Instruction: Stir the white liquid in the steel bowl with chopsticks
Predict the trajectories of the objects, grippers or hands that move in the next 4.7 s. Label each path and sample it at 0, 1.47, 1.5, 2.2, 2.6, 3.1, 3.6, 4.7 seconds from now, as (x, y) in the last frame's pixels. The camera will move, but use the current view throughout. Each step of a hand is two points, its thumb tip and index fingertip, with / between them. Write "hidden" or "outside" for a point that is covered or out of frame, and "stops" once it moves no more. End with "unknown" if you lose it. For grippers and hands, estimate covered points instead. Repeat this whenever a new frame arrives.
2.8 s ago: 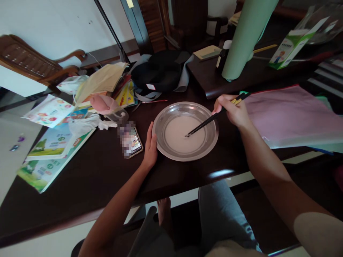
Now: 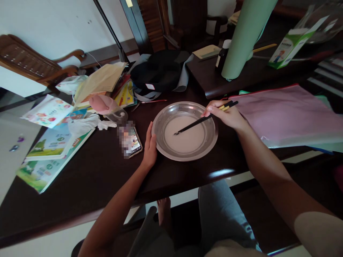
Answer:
pair of black and gold chopsticks: (206, 119) (211, 112) (214, 112) (210, 118) (214, 117) (211, 118) (211, 118) (211, 112)
right hand: (208, 106)/(207, 116) (213, 100)/(211, 111) (215, 97)/(213, 110) (211, 104)/(209, 115) (214, 100)/(212, 114) (212, 103)/(210, 115) (211, 104)/(210, 116) (212, 102)/(210, 112)

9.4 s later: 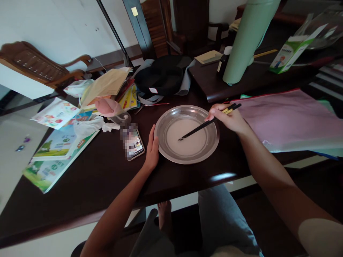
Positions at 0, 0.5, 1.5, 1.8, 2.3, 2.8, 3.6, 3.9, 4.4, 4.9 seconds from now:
pair of black and gold chopsticks: (210, 122) (208, 120) (218, 116) (211, 117) (215, 115) (220, 117) (218, 114) (209, 119) (214, 115) (219, 113)
right hand: (211, 109)/(210, 119) (210, 111)/(208, 119) (217, 102)/(216, 116) (212, 107)/(211, 117) (216, 103)/(214, 115) (220, 100)/(218, 114) (218, 101)/(216, 114) (211, 107)/(210, 117) (216, 103)/(213, 115) (220, 100)/(217, 114)

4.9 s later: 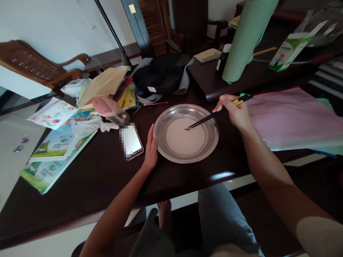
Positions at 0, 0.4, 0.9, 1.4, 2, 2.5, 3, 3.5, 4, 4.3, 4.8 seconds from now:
pair of black and gold chopsticks: (219, 112) (217, 113) (219, 117) (214, 119) (212, 115) (218, 113) (217, 118) (210, 119) (208, 118) (214, 119) (209, 120)
right hand: (219, 98)/(216, 112) (218, 100)/(214, 113) (218, 100)/(215, 115) (214, 103)/(212, 117) (213, 103)/(211, 114) (218, 100)/(215, 113) (215, 102)/(213, 116) (212, 106)/(210, 117) (211, 106)/(208, 116) (213, 104)/(212, 117) (211, 107)/(208, 117)

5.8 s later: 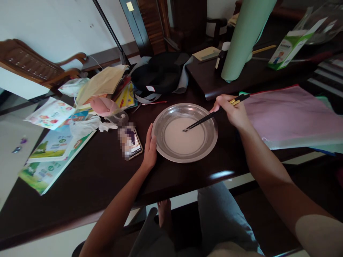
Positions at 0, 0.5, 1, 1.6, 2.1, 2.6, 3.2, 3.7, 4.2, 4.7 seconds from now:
pair of black and gold chopsticks: (216, 113) (217, 116) (208, 119) (214, 113) (218, 112) (216, 116) (209, 116) (216, 114) (212, 118) (207, 120)
right hand: (216, 99)/(213, 113) (214, 100)/(213, 114) (210, 106)/(207, 117) (214, 100)/(212, 112) (217, 98)/(215, 112) (214, 101)/(212, 115) (210, 104)/(208, 115) (214, 100)/(212, 114) (211, 103)/(210, 116) (209, 107)/(207, 117)

